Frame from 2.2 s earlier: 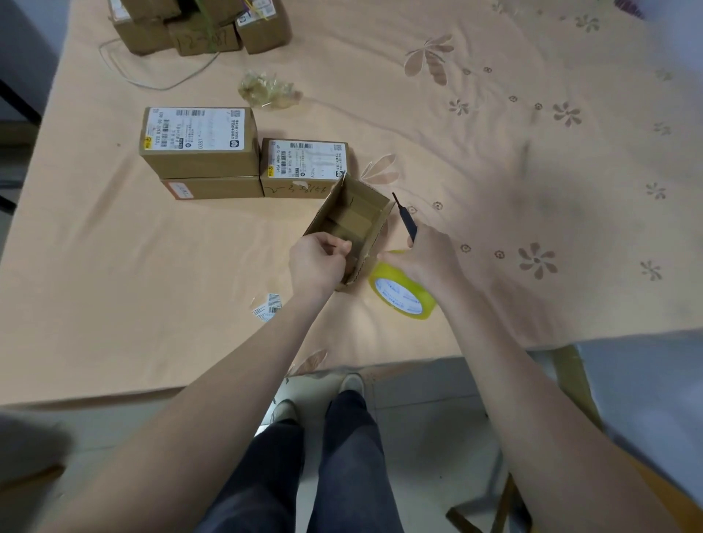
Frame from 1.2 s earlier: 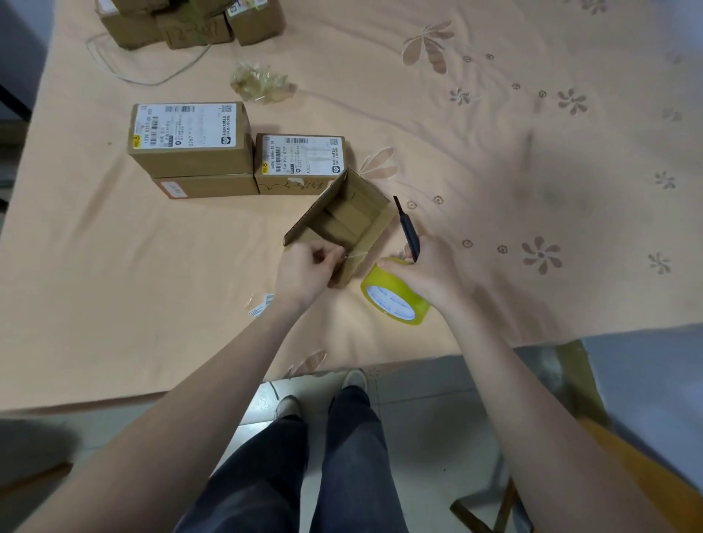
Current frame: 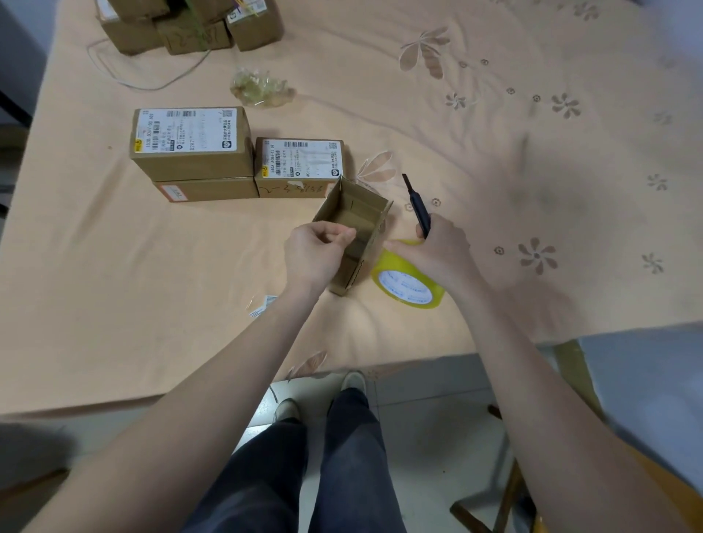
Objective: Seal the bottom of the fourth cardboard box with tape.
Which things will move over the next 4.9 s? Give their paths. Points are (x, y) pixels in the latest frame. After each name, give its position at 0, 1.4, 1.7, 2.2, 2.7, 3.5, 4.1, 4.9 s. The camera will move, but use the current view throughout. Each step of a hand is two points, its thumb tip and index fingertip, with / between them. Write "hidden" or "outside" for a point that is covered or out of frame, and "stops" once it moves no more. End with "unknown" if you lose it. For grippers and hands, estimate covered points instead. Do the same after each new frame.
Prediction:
small cardboard box with yellow-red sticker: (351, 230) (349, 225) (340, 219) stops
yellow tape roll: (408, 277) (402, 285) (379, 280) (354, 277) stops
black utility knife: (421, 213) (419, 227) (406, 236) (388, 243) (387, 239) (382, 237) (390, 235) (370, 241)
left hand: (352, 229)/(353, 233) (372, 263)/(363, 244) (338, 256)/(352, 240) (323, 237)/(338, 235) (350, 232)/(350, 239) (345, 227)/(342, 236) (339, 232)/(336, 234) (337, 216)/(333, 233)
right hand: (387, 241)/(420, 238) (383, 246)/(416, 252) (381, 249)/(397, 257) (355, 249)/(370, 258) (353, 250)/(370, 251) (351, 247)/(371, 254) (370, 220)/(367, 236) (365, 236)/(374, 240)

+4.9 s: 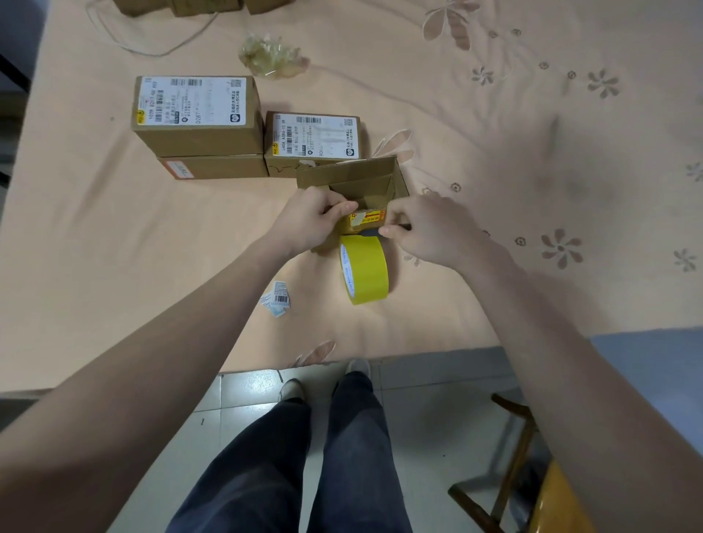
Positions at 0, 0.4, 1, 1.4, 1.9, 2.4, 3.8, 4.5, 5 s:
small cardboard box with yellow-red sticker: (354, 201) (351, 199) (352, 198) (355, 199) (352, 211) (350, 208) (346, 210) (341, 215) (349, 216)
yellow tape roll: (364, 269) (364, 269) (364, 269) (365, 266) (443, 244) (449, 252) stops
black utility knife: (387, 230) (401, 227) (422, 223) (404, 238) (446, 221) (416, 200) (383, 194) (363, 204) (360, 219)
left hand: (351, 201)/(346, 219) (349, 201)/(346, 216) (348, 202)/(344, 219) (362, 220)/(357, 218) (358, 229)/(356, 225) (357, 236)/(350, 227) (328, 207)/(317, 183) (324, 216)/(319, 200) (353, 255)/(351, 208)
right hand: (382, 224)/(391, 229) (376, 218)/(385, 221) (426, 223)/(427, 227) (367, 238)/(380, 241) (440, 251)/(447, 241) (389, 236)/(417, 216) (387, 234)/(389, 204) (380, 229)/(375, 214) (370, 246)/(377, 200)

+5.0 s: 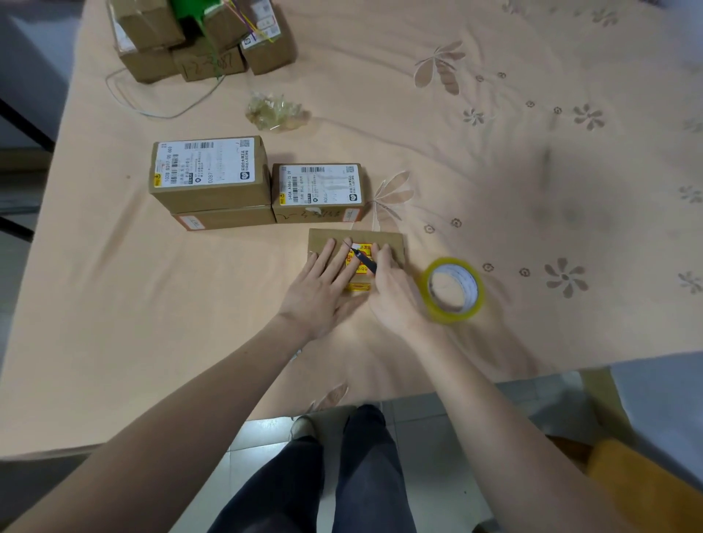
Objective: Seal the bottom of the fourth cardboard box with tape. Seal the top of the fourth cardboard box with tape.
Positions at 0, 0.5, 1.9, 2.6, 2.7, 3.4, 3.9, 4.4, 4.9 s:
black utility knife: (366, 260) (439, 279) hidden hidden hidden hidden hidden hidden hidden
right hand: (377, 286)/(381, 241) (428, 316)/(445, 291) unknown

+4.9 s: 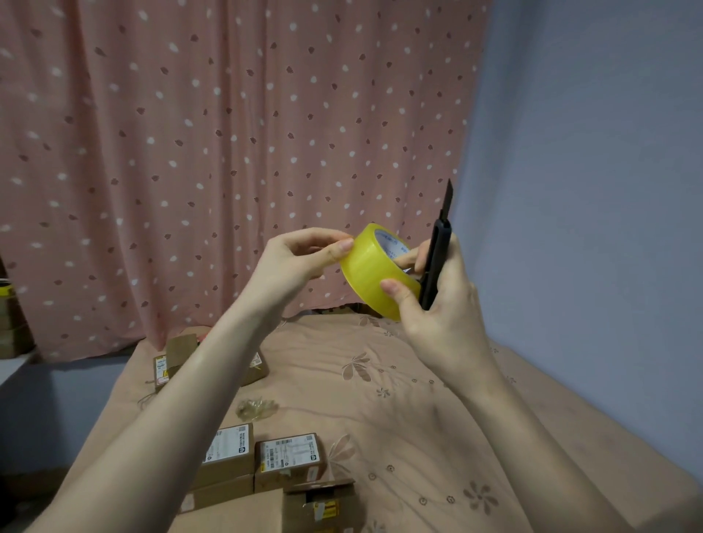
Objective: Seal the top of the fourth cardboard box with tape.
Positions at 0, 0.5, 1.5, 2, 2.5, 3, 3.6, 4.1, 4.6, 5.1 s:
yellow tape roll: (379, 271) (375, 274) (381, 288) (371, 347) (375, 455) (365, 480) (345, 475) (336, 481) (328, 485) (328, 484)
black utility knife: (437, 254) (423, 255) (407, 243) (407, 331) (380, 395) (362, 431) (345, 441) (330, 451) (313, 453) (314, 449)
left hand: (353, 241)/(356, 243) (343, 236)/(349, 254) (362, 246)/(361, 252) (347, 308)/(346, 308) (317, 375)/(318, 381) (297, 445)/(297, 448) (297, 513)/(289, 472) (280, 501)/(281, 487) (268, 502)/(273, 512) (275, 506)/(267, 521)
right hand: (382, 279)/(407, 267) (378, 280)/(401, 272) (381, 268)/(400, 260) (374, 337)/(392, 331) (356, 412)/(382, 412) (348, 454)/(368, 448) (338, 467)/(351, 455) (324, 471)/(331, 459) (315, 474)/(320, 461) (314, 474)/(320, 457)

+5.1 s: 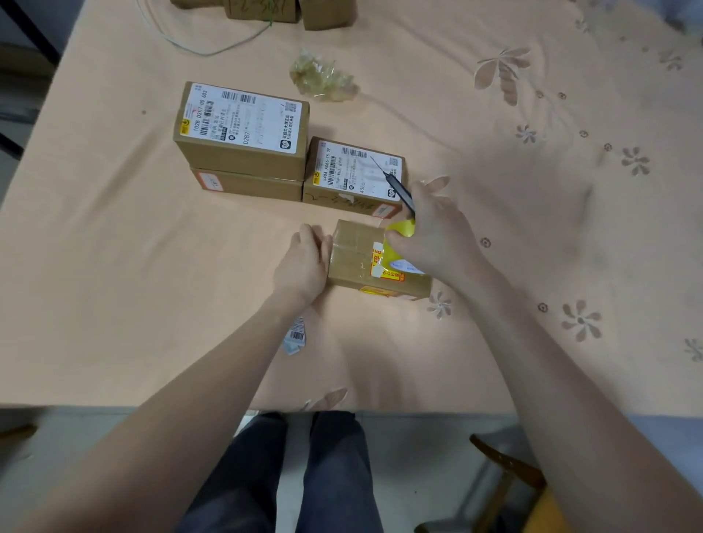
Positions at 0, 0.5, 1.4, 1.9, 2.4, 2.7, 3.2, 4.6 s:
small cardboard box with yellow-red sticker: (377, 260) (379, 261) (392, 264) (397, 268) (397, 268) (395, 267) (393, 267) (402, 294)
yellow tape roll: (406, 248) (403, 247) (434, 258) (477, 288) (466, 290) (462, 292) (471, 291) (485, 284)
black utility knife: (401, 192) (393, 191) (471, 212) (475, 237) (459, 240) (460, 242) (506, 239) (460, 296)
left hand: (326, 233)/(314, 241) (326, 235)/(324, 221) (393, 300)/(368, 225) (392, 303)/(384, 237) (393, 308)/(391, 248) (430, 324)/(423, 258) (429, 317)/(422, 275) (444, 322)/(418, 259)
right hand: (390, 226)/(407, 208) (382, 227)/(397, 205) (435, 224)/(462, 233) (450, 267)/(483, 256) (441, 271)/(464, 238) (440, 273)/(462, 241) (473, 260)/(509, 255) (469, 320)/(463, 304)

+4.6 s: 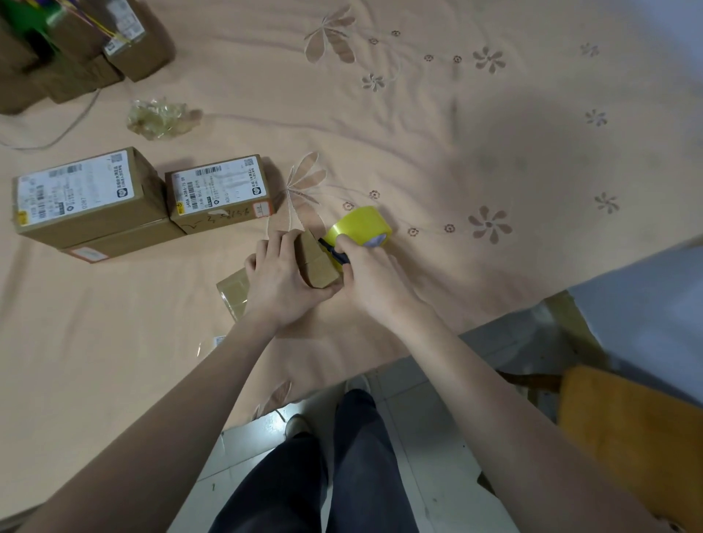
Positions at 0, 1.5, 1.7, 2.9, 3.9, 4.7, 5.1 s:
small cardboard box with yellow-red sticker: (279, 275) (252, 286) (249, 286) (245, 293) (255, 289) (252, 288) (259, 290)
black utility knife: (335, 253) (358, 246) (331, 248) (317, 270) (309, 262) (326, 266) hidden
left hand: (341, 282)/(298, 237) (305, 309)/(270, 240) (294, 310)/(262, 249) (292, 313)/(258, 252) (234, 287)/(210, 279) (291, 292)/(278, 245) (227, 244)/(232, 243)
right hand: (353, 270)/(340, 259) (351, 259)/(353, 259) (317, 255)/(327, 277) (293, 266)/(307, 286) (295, 258)/(299, 274) (341, 289)/(340, 266) (253, 235)/(266, 242)

